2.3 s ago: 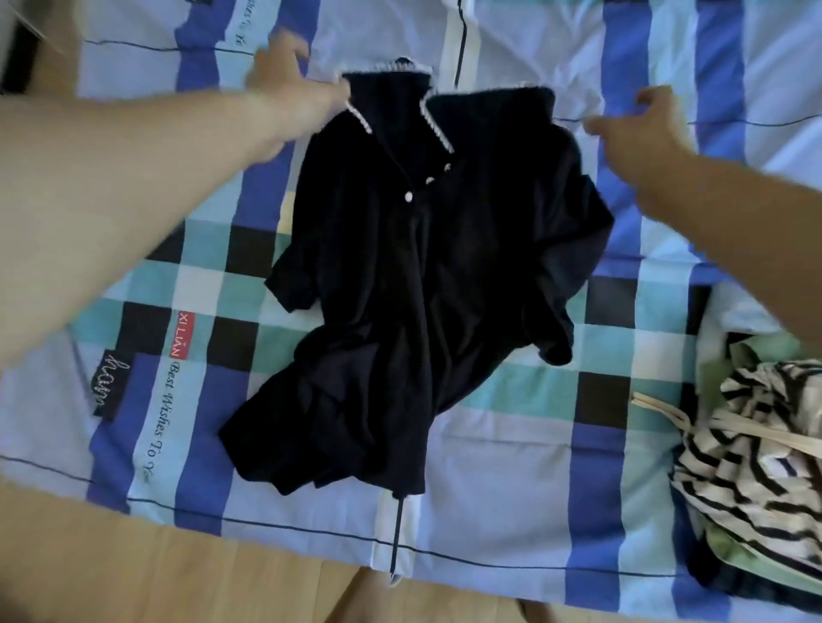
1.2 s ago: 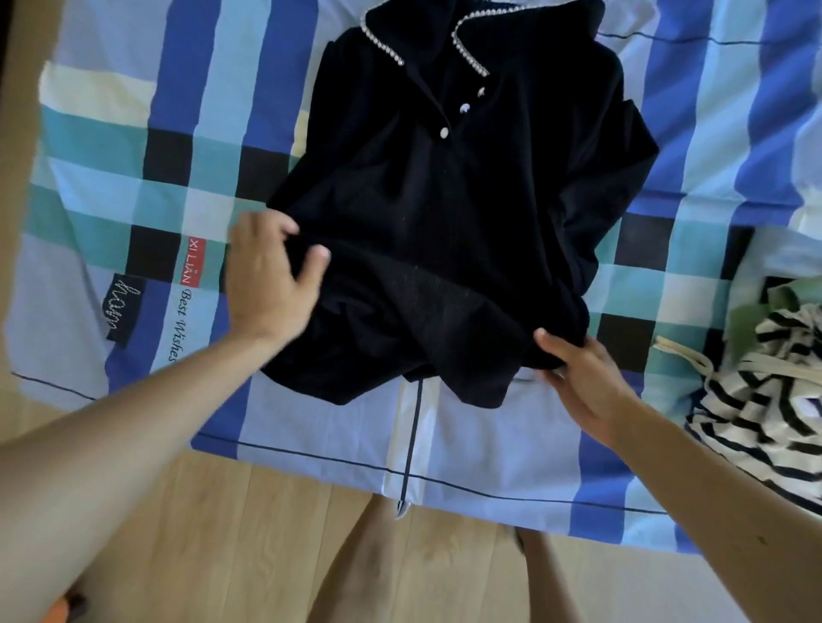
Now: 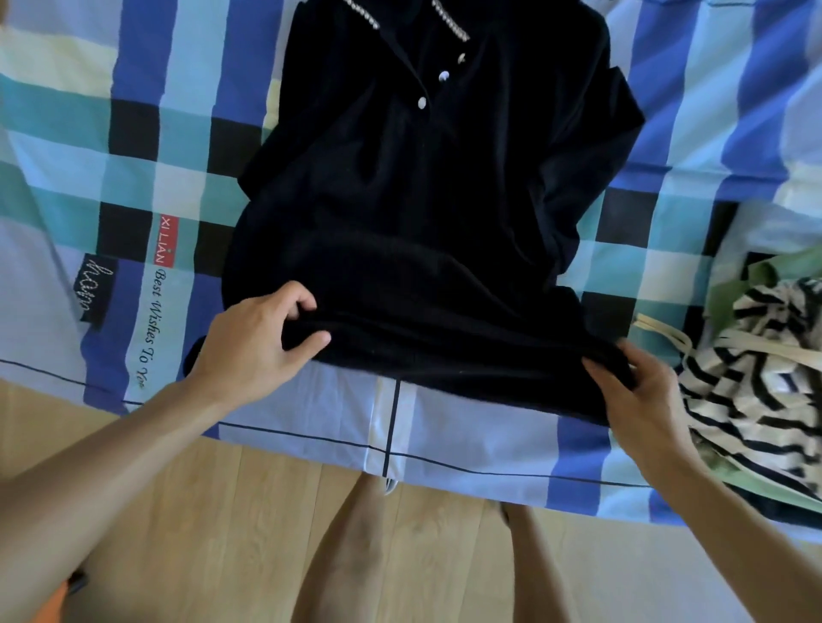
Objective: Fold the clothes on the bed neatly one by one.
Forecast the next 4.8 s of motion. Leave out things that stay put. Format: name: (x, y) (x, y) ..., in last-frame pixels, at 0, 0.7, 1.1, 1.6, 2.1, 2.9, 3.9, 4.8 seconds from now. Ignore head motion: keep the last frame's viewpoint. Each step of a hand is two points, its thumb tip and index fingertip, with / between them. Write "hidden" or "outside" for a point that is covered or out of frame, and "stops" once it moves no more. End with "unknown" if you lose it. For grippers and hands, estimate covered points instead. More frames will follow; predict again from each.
black collared shirt with white trim: (424, 186) (420, 201) (429, 218) (459, 207) (459, 199) (427, 232) (414, 232) (435, 217)
left hand: (328, 329)/(311, 309) (241, 380)/(264, 361) (327, 321)/(331, 283) (543, 192)/(546, 122) (611, 217)/(642, 138) (303, 153)/(257, 143) (167, 27)/(170, 40) (392, 116)/(381, 80)
right hand: (583, 360)/(591, 371) (572, 425)/(572, 411) (533, 226)/(585, 165) (791, 199)/(796, 161) (728, 189)/(719, 184) (531, 207)/(552, 144) (309, 158)/(309, 86) (536, 118)/outside

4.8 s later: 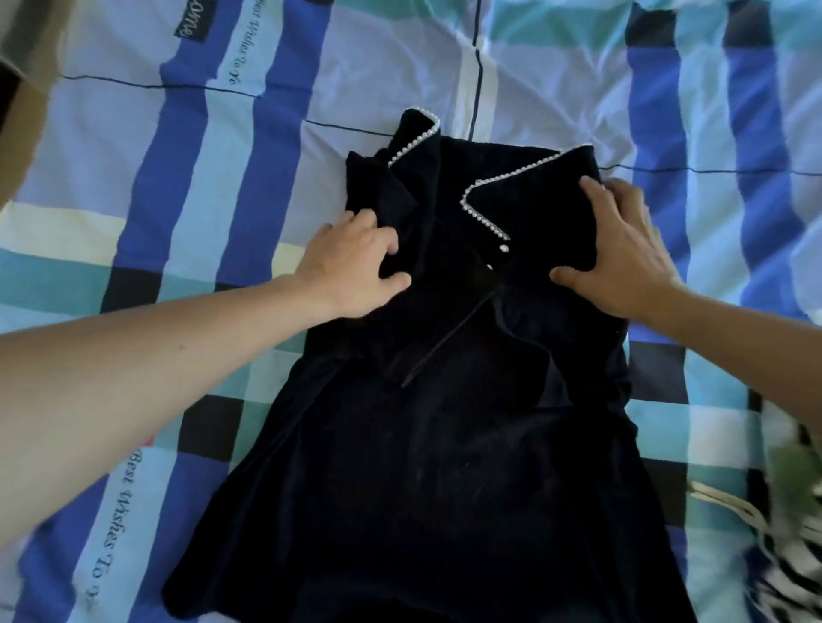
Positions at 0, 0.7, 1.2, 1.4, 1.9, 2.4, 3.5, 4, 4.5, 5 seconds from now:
black collared shirt with white trim: (456, 379) (473, 309) (467, 423) (465, 429) (472, 432) (466, 417) (371, 435) (356, 400) (487, 463) outside
left hand: (406, 279)/(393, 243) (430, 72)/(413, 34) (297, 569)/(296, 551) (376, 503)/(365, 499) (461, 414)/(459, 347) (369, 281)/(337, 285) (385, 354)/(388, 340) (300, 323)/(273, 331) (479, 467)/(456, 397) outside
right hand: (552, 277)/(589, 178) (633, 117)/(638, 99) outside/(586, 550) (541, 577)/(572, 536) (598, 444)/(667, 392) (611, 335)/(623, 341) (421, 548)/(429, 500) (417, 423)/(464, 373) (558, 485)/(569, 412) outside

